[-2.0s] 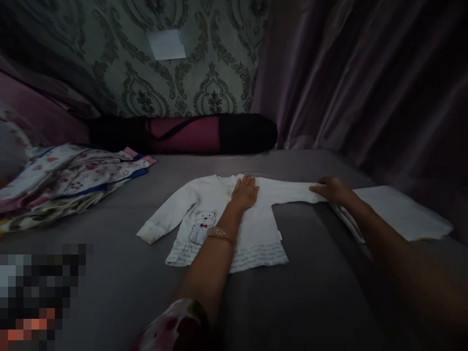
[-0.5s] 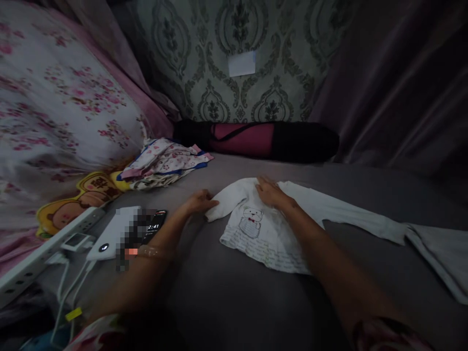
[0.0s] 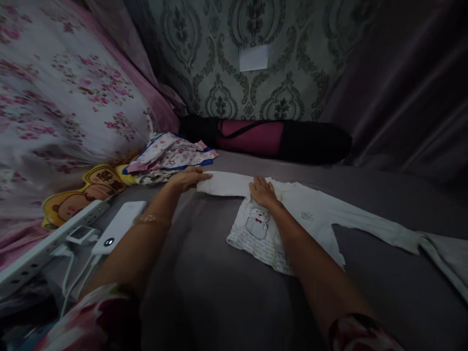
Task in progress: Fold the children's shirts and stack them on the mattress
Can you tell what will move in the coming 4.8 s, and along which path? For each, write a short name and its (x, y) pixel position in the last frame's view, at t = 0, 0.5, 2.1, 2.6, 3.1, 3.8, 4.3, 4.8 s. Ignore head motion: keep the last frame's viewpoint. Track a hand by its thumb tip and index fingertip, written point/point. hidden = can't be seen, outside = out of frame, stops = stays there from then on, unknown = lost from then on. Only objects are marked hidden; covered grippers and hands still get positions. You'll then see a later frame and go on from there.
left hand: (212, 177)/(209, 179) (203, 178)/(201, 178) (234, 233)/(236, 220) (229, 236)/(236, 220) (232, 247)/(237, 231) (282, 267)/(275, 266) (293, 214)/(297, 213) (305, 199)/(310, 191)
right hand: (251, 183)/(254, 179) (246, 185)/(253, 178) (341, 285)/(335, 251) (342, 284)/(331, 271) (343, 286)/(340, 280) (291, 262)/(288, 262) (303, 228)/(294, 219) (289, 233)/(284, 213)

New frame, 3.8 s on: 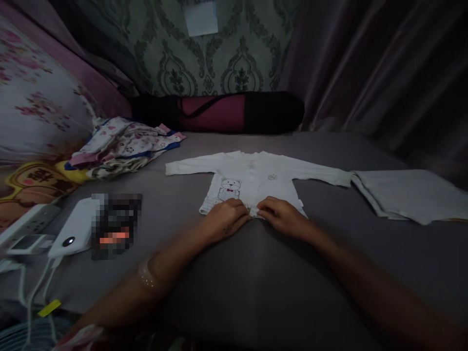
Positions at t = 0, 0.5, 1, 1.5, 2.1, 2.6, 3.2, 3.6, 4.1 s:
left hand: (251, 218)/(247, 220) (258, 174)/(262, 174) (271, 163)/(275, 156) (277, 171)/(278, 164) (277, 171)/(278, 164) (261, 166)/(266, 160) (200, 172)/(213, 165) (198, 170)/(209, 162) (196, 172)/(205, 160)
right hand: (260, 212)/(257, 214) (267, 185)/(261, 179) (258, 192)/(253, 177) (250, 231)/(245, 203) (270, 209)/(262, 190) (264, 258)/(250, 232) (219, 181)/(224, 170) (215, 182)/(223, 170) (190, 222)/(201, 200)

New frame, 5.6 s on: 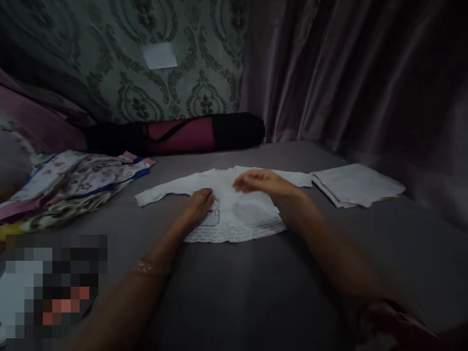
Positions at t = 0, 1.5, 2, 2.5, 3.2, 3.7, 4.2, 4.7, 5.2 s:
left hand: (213, 198)/(215, 193) (261, 184)/(255, 170) (256, 178)/(257, 173) (223, 170)/(221, 170) (217, 174)/(215, 168) (213, 177)/(211, 170) (191, 177)/(186, 175) (143, 184)/(138, 185) (160, 200)/(144, 195)
right hand: (246, 178)/(238, 183) (295, 143)/(294, 146) (259, 150)/(260, 151) (266, 149)/(252, 153) (247, 176)/(251, 169) (247, 179)/(252, 171) (238, 176)/(248, 169) (217, 179)/(221, 172) (203, 184)/(212, 174)

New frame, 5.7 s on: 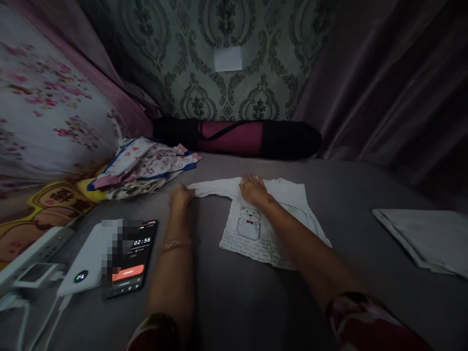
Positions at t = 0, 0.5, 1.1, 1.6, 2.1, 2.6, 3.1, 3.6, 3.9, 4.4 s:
white child's shirt with bear pocket: (271, 220) (270, 220) (272, 220) (275, 222) (278, 226) (273, 223) stops
right hand: (240, 184)/(244, 179) (232, 188)/(240, 179) (231, 187)/(236, 180) (237, 183)/(239, 177) (277, 184)/(270, 180) (295, 180)/(278, 182) unknown

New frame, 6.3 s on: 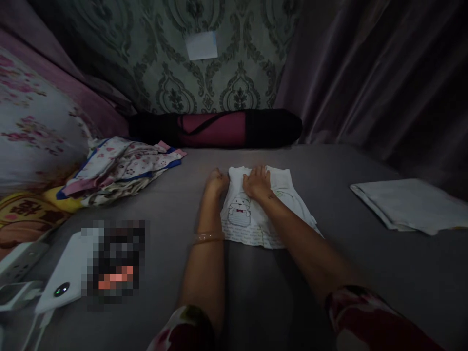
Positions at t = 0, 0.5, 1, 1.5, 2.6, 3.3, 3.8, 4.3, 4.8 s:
white child's shirt with bear pocket: (262, 206) (262, 206) (262, 206) (260, 206) (262, 205) (267, 209) (269, 210) (274, 231) (273, 205)
right hand: (245, 175)/(255, 168) (229, 178)/(233, 168) (227, 179)/(229, 169) (251, 181)/(251, 173) (292, 195)/(291, 184) (322, 243)/(303, 224) (327, 237)/(304, 232) (350, 256)/(326, 249) (312, 190)/(306, 187)

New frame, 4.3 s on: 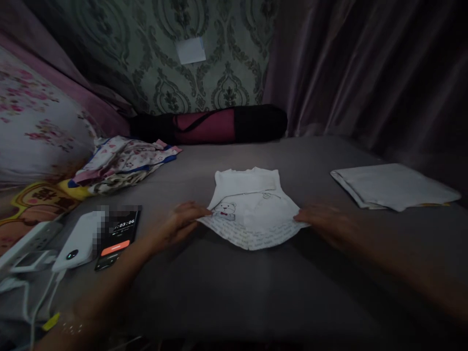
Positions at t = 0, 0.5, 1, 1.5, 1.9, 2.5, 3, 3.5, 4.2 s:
white child's shirt with bear pocket: (250, 208) (250, 187) (251, 183) stops
left hand: (199, 222)/(211, 216) (219, 175)/(217, 175) (214, 172)/(210, 172) (220, 170)/(216, 160) (248, 181)/(244, 172) (248, 183)/(244, 175) (239, 180)/(229, 173) (233, 178)/(224, 171) (236, 178)/(228, 170)
right hand: (313, 224)/(294, 221) (285, 171)/(282, 170) (283, 171)/(282, 168) (277, 168)/(280, 158) (251, 182)/(246, 172) (250, 186)/(247, 175) (257, 183)/(257, 173) (267, 177)/(270, 170) (264, 178)/(268, 170)

